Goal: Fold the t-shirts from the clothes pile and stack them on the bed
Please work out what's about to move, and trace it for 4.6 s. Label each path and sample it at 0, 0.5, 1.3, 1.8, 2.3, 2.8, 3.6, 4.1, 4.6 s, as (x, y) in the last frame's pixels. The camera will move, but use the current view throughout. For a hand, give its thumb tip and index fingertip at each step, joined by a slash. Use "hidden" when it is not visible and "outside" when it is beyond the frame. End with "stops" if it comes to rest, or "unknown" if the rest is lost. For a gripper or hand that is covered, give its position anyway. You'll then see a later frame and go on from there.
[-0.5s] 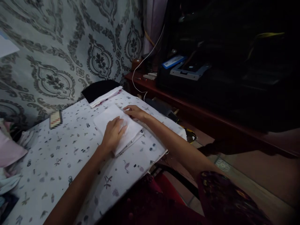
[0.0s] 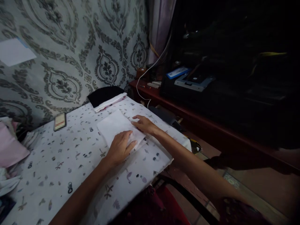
white t-shirt: (120, 133) (124, 139) (121, 138) (120, 136) (117, 136) (118, 136) (125, 134) (124, 132) (119, 135)
left hand: (134, 140)/(134, 133) (124, 119)/(122, 113) (102, 121)/(99, 123) (101, 131)/(100, 134) (117, 160)/(118, 156) (115, 161)/(117, 157) (113, 120)/(111, 113) (120, 111)/(119, 106) (154, 169)/(153, 145)
right hand: (132, 122)/(131, 119) (141, 133)/(137, 129) (111, 120)/(113, 114) (111, 121)/(112, 115) (105, 134)/(106, 126) (106, 134)/(107, 126) unknown

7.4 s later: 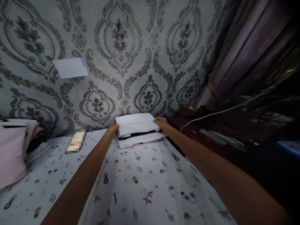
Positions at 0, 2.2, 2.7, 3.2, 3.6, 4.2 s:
pink t-shirt with graphic print: (11, 156) outside hidden outside outside outside
left hand: (122, 121)/(120, 122) outside unknown

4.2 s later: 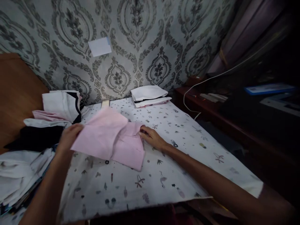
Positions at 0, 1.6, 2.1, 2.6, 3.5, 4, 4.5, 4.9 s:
pink t-shirt with graphic print: (112, 139) (101, 145) (106, 97) (114, 134) (113, 135) (110, 140) (115, 145) (123, 141)
right hand: (139, 132)/(137, 133) (164, 130)/(164, 128) (171, 64)/(172, 65) (173, 136)/(172, 136) (144, 147)/(147, 143) (166, 153)/(165, 156) (171, 159)/(168, 163) (176, 150)/(176, 147)

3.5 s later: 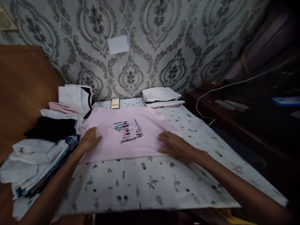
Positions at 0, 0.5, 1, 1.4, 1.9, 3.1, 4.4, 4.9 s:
pink t-shirt with graphic print: (126, 133) (124, 138) (130, 144) (135, 140) (143, 136) (145, 141) (141, 144) (142, 150)
left hand: (101, 136)/(97, 128) (66, 178)/(71, 173) (96, 154)/(89, 158) (146, 102)/(141, 105) (155, 99)/(152, 99) (168, 112)/(169, 109) (96, 193)/(110, 179) (99, 207)/(113, 198)
right hand: (159, 149)/(160, 145) (182, 157)/(180, 160) (190, 164)/(185, 167) (191, 156)/(191, 152) (202, 154)/(210, 162) (217, 159)/(209, 153) (211, 162)/(204, 155) (221, 172)/(213, 165)

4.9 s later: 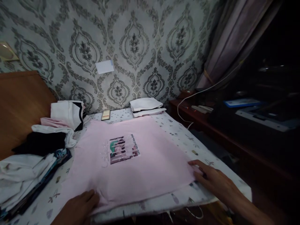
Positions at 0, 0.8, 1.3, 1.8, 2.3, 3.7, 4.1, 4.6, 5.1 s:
pink t-shirt with graphic print: (127, 155) (128, 154) (129, 154) (125, 152) (127, 155) (128, 160) (127, 160) (128, 162) (126, 162)
left hand: (82, 219)/(98, 208) (93, 128)/(93, 125) (95, 121)/(97, 120) (85, 128)/(87, 127) (92, 142)/(95, 140) (88, 159)/(93, 158) (75, 144)/(80, 141) (76, 140)/(79, 142) (91, 144)/(93, 137)
right hand: (194, 168)/(189, 164) (147, 121)/(146, 118) (142, 118)/(141, 118) (141, 118)/(138, 118) (144, 118)/(143, 118) (155, 127)/(154, 128) (150, 126)/(151, 126) (146, 128)/(145, 125) (141, 130)/(139, 127)

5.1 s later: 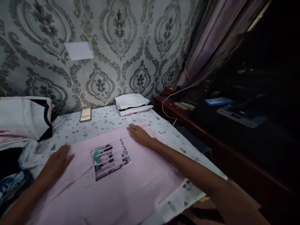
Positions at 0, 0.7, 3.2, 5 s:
pink t-shirt with graphic print: (115, 172) (121, 172) (109, 162) (104, 162)
left hand: (66, 156)/(69, 147) (78, 179)/(81, 163) (39, 164)/(33, 160) unknown
right hand: (130, 132)/(127, 128) (142, 126)/(141, 122) (166, 146)/(166, 146) (167, 144)/(165, 137)

